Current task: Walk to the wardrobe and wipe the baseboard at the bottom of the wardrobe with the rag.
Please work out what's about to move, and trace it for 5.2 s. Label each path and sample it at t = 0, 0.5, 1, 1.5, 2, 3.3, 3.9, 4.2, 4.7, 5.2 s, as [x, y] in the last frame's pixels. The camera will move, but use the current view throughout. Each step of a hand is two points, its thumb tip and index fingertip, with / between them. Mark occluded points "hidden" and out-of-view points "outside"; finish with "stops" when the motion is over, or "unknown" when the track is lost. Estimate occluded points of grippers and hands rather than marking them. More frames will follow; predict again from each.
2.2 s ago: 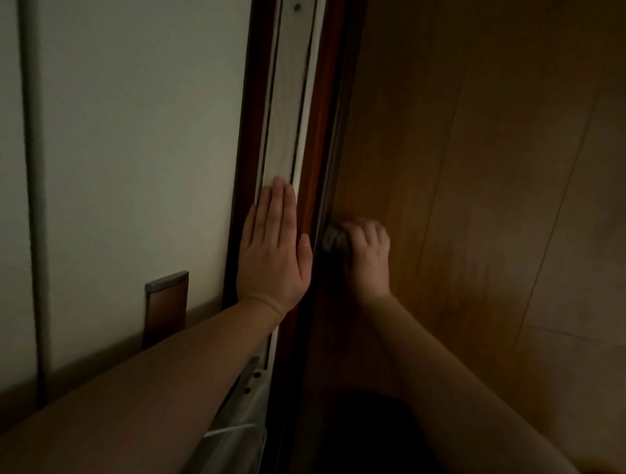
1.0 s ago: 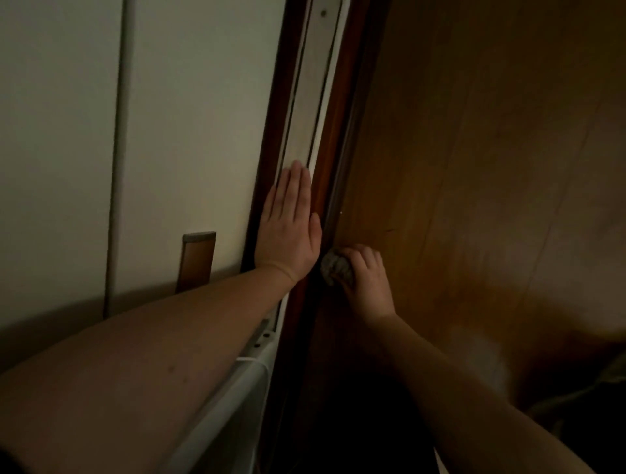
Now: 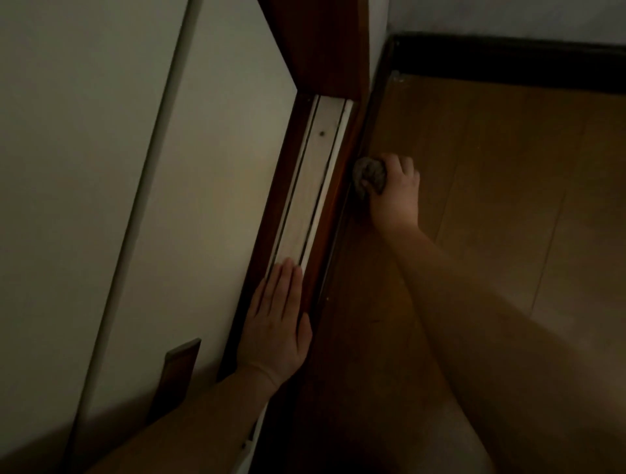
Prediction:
grey cleaning rag: [370, 176] [341, 330] [327, 313] [382, 134] [431, 249] [398, 84] [371, 204] [371, 168] [404, 55] [494, 69]
left hand: [305, 310]/[294, 266] [303, 309]/[294, 265] [303, 310]/[294, 266] [302, 310]/[294, 267] [314, 301]/[300, 258] [351, 185]/[342, 135] [347, 177]/[344, 132] [346, 175]/[344, 131] [347, 176]/[342, 134] [348, 176]/[341, 136]
right hand: [371, 187]/[377, 157] [328, 336]/[345, 309] [319, 320]/[332, 296] [377, 133]/[396, 119] [421, 241]/[435, 236] [396, 91]/[411, 76] [361, 213]/[374, 187] [362, 170]/[377, 152] [399, 54]/[424, 54] [487, 74]/[511, 69]

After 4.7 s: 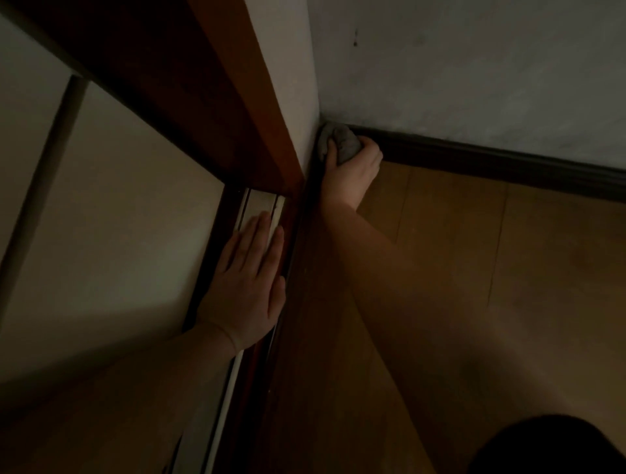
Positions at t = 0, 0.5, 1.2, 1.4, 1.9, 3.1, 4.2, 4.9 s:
grey cleaning rag: [338, 143] [422, 162] [343, 171] [351, 158] [439, 177] [484, 171] [477, 251] [471, 251]
right hand: [333, 143]/[358, 142] [416, 167]/[437, 164] [333, 184]/[357, 171] [343, 172]/[362, 157] [433, 189]/[451, 178] [471, 180]/[500, 172] [466, 254]/[497, 247] [458, 253]/[491, 248]

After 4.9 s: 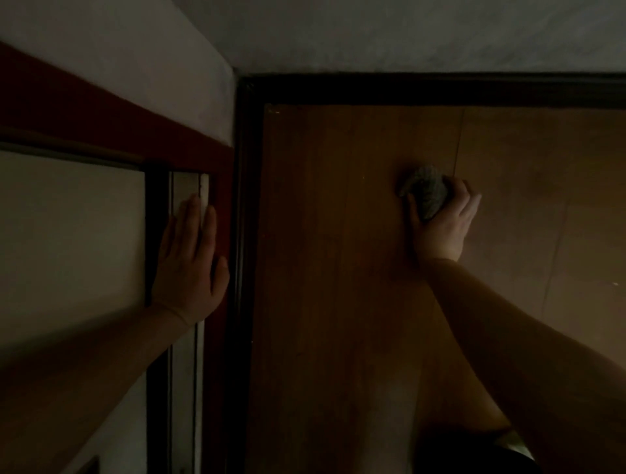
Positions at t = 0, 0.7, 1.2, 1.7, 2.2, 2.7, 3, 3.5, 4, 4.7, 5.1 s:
grey cleaning rag: [424, 192] [427, 197] [429, 197] [431, 191] [495, 158] [424, 110] [488, 119] outside [570, 118] [536, 106] outside
left hand: [224, 251]/[209, 206] [223, 248]/[211, 205] [456, 144]/[520, 68] outside outside outside outside outside outside outside outside
right hand: [410, 196]/[446, 184] [414, 211]/[444, 182] [415, 213]/[437, 181] [422, 199]/[443, 176] [477, 164]/[514, 146] [424, 118]/[446, 102] [480, 129]/[505, 115] outside [555, 117]/[593, 97] [527, 111]/[550, 99] outside

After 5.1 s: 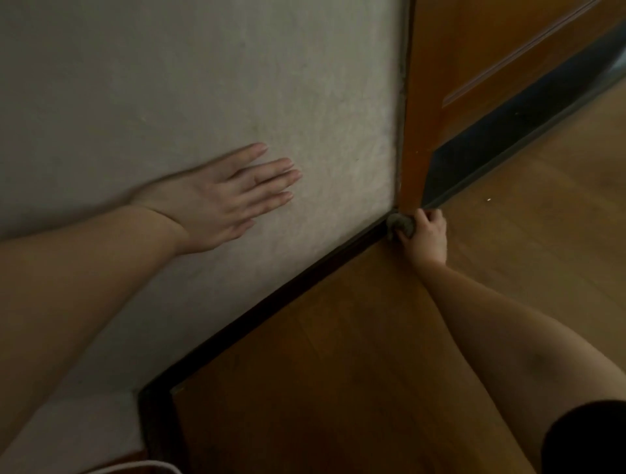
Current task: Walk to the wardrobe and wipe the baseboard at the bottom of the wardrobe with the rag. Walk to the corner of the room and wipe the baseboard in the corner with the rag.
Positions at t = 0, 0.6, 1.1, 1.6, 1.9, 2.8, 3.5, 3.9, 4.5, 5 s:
grey cleaning rag: [401, 226] [300, 294] [348, 251] [402, 216] [417, 222] [412, 310] hidden hidden hidden hidden
left hand: [256, 216]/[294, 183] [259, 219]/[297, 186] [259, 216]/[295, 183] [257, 219]/[293, 188] [261, 221]/[297, 189] [269, 227]/[294, 190] unknown
right hand: [399, 229]/[406, 219] [298, 297]/[308, 280] [341, 253]/[352, 242] [395, 214]/[413, 212] [409, 227]/[422, 216] [395, 306]/[415, 288] unknown

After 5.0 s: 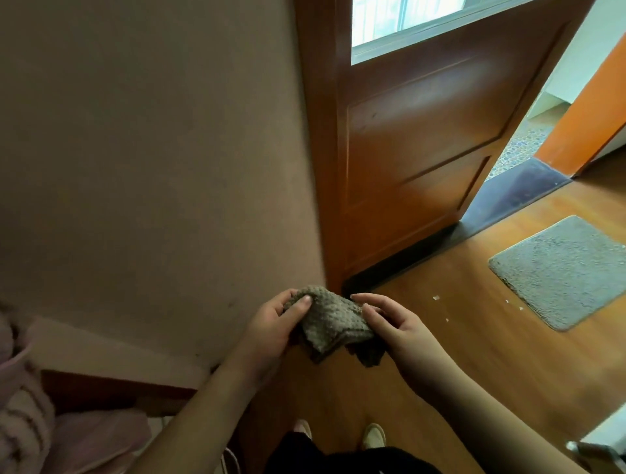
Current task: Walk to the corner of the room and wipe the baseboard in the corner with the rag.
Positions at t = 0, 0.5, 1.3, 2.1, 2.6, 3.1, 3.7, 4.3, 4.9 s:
grey cleaning rag: [335, 324] [344, 292] [545, 325] outside outside outside outside outside outside
left hand: [313, 299]/[322, 299] [315, 252]/[334, 255] [543, 294]/[538, 290] outside outside outside outside outside outside
right hand: [361, 310]/[348, 300] [357, 285]/[345, 288] [570, 323]/[559, 318] outside outside outside outside outside outside

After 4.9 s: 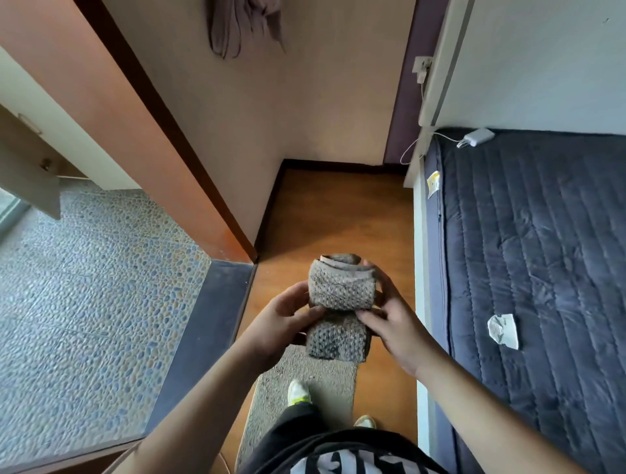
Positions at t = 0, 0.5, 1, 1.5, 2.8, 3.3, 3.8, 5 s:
grey cleaning rag: [340, 308] [297, 225] [308, 161] [346, 106] [314, 47] [322, 28] [329, 28] [291, 34]
left hand: [323, 307]/[327, 283] [285, 225]/[285, 222] [296, 154]/[298, 156] [337, 116]/[335, 103] [305, 48]/[303, 38] [307, 39]/[312, 21] [315, 42]/[324, 23] [288, 29]/[279, 39]
right hand: [351, 307]/[357, 266] [315, 226]/[298, 204] [332, 162]/[310, 155] [351, 96]/[348, 105] [321, 45]/[316, 37] [329, 25]/[318, 25] [332, 22]/[324, 38] [295, 40]/[283, 34]

